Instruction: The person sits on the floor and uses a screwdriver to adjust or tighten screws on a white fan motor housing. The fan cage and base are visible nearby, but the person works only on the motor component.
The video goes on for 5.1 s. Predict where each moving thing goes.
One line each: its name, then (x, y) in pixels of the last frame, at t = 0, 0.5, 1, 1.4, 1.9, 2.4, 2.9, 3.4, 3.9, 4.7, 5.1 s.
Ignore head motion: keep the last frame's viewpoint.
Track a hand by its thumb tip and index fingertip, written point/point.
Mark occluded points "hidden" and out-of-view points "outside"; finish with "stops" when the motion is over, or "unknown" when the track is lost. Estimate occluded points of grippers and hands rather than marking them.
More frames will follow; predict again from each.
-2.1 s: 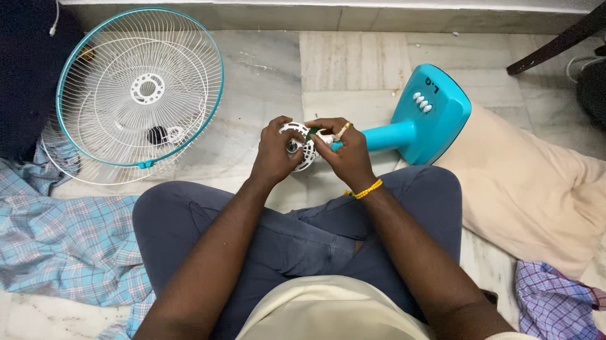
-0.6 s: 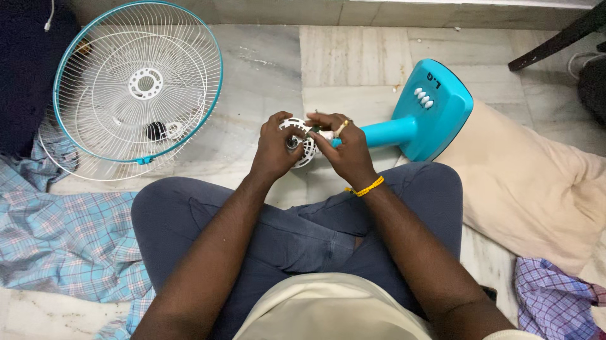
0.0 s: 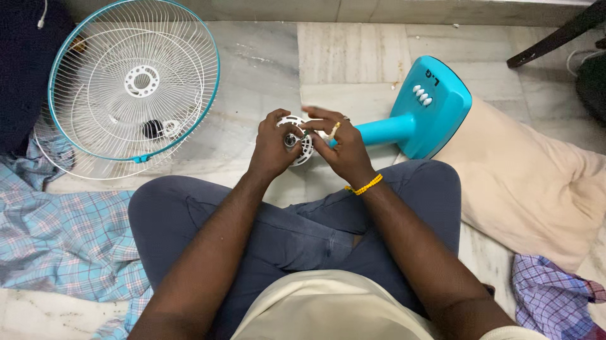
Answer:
left hand: (300, 147)/(299, 136) (301, 146)/(300, 135) (301, 145)/(302, 134) (301, 145)/(300, 136) (299, 143)/(298, 137) (300, 146)/(299, 139) (308, 166)/(302, 135) (310, 163)/(303, 137) (311, 163)/(304, 137) (309, 162)/(304, 136) (309, 155)/(305, 130)
right hand: (311, 138)/(304, 125) (311, 131)/(311, 116) (312, 136)/(308, 121) (312, 135)/(305, 120) (322, 124)/(322, 106) (323, 128)/(325, 110) (317, 141)/(316, 124) stops

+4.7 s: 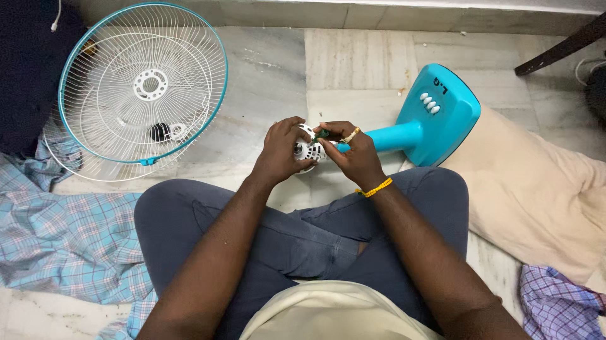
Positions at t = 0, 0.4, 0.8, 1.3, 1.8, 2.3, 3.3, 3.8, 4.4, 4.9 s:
left hand: (313, 165)/(308, 138) (313, 157)/(309, 133) (311, 149)/(313, 140) (314, 149)/(314, 138) (312, 147)/(313, 134) (313, 148)/(311, 136) (305, 148)/(302, 137) stops

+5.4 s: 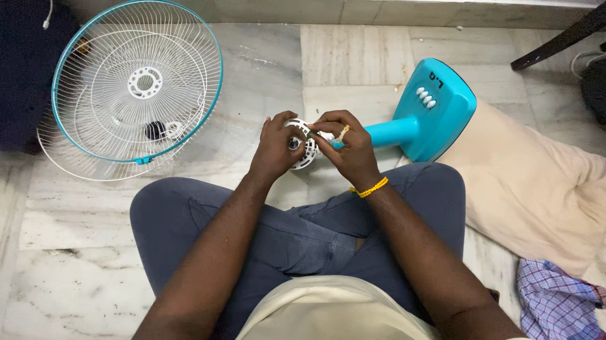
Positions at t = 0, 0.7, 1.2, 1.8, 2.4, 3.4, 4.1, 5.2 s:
right hand: (313, 139)/(312, 125) (315, 138)/(318, 125) (316, 135)/(322, 125) (317, 136)/(317, 126) (315, 136)/(317, 126) (320, 135)/(321, 125) (327, 128)/(330, 119) (326, 132)/(328, 121)

